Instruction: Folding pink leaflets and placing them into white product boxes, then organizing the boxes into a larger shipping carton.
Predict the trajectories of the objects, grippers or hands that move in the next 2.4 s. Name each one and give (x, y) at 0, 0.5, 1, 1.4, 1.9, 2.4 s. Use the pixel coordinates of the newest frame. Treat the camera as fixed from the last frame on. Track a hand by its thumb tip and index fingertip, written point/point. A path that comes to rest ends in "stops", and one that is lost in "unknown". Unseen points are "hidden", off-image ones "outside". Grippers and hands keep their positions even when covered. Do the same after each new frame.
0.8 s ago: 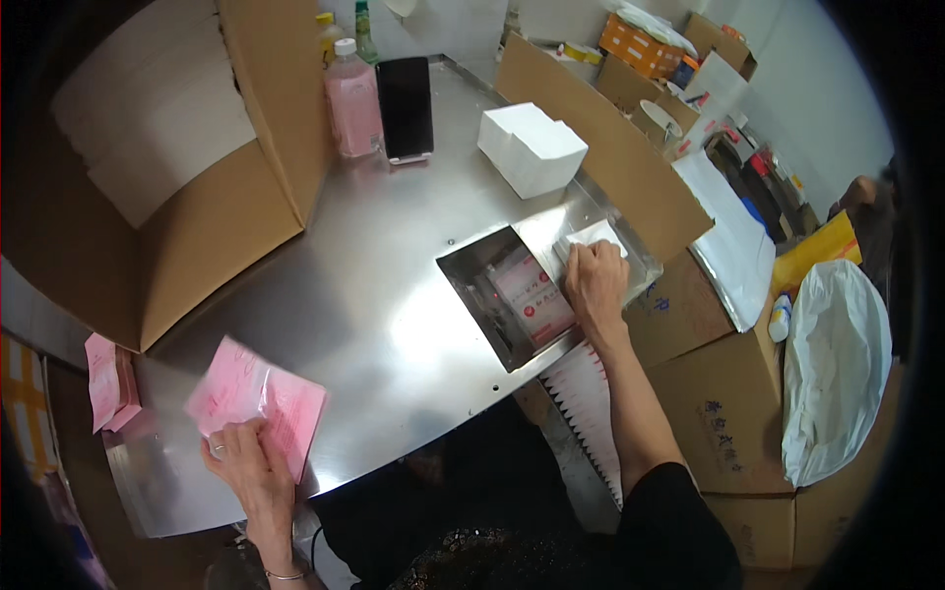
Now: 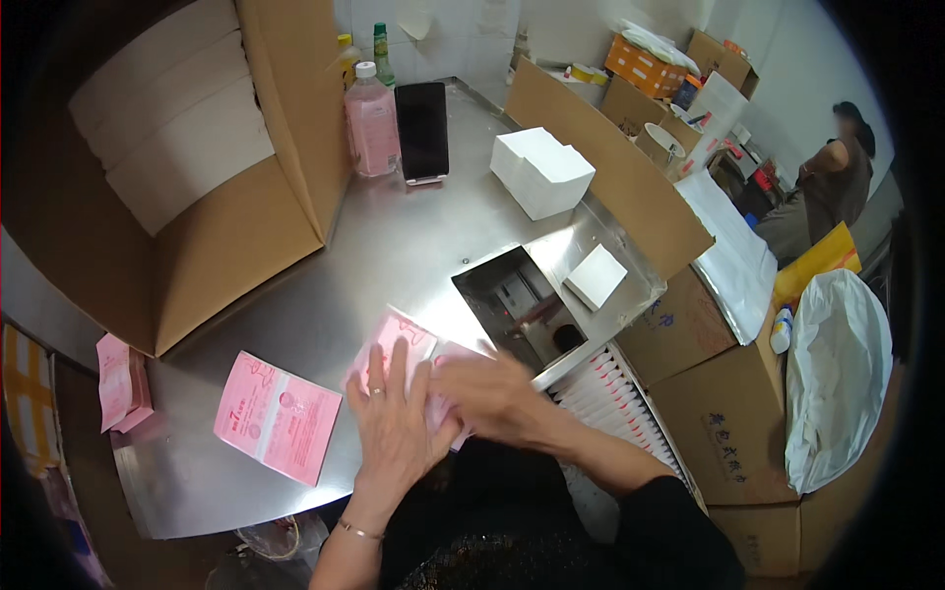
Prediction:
pink printed leaflet: (415, 372) (448, 372) (474, 381) (473, 381) (471, 382) (466, 323)
left hand: (443, 409)/(421, 355) (448, 401)/(425, 370) (463, 416)/(464, 382) (463, 413)/(462, 381) (464, 420)/(464, 383) (428, 423)/(425, 375)
right hand: (468, 376)/(460, 368) (580, 284)/(583, 282) (608, 276)/(603, 253) (583, 282)/(588, 273) (581, 290)/(582, 268) (468, 326)/(464, 305)

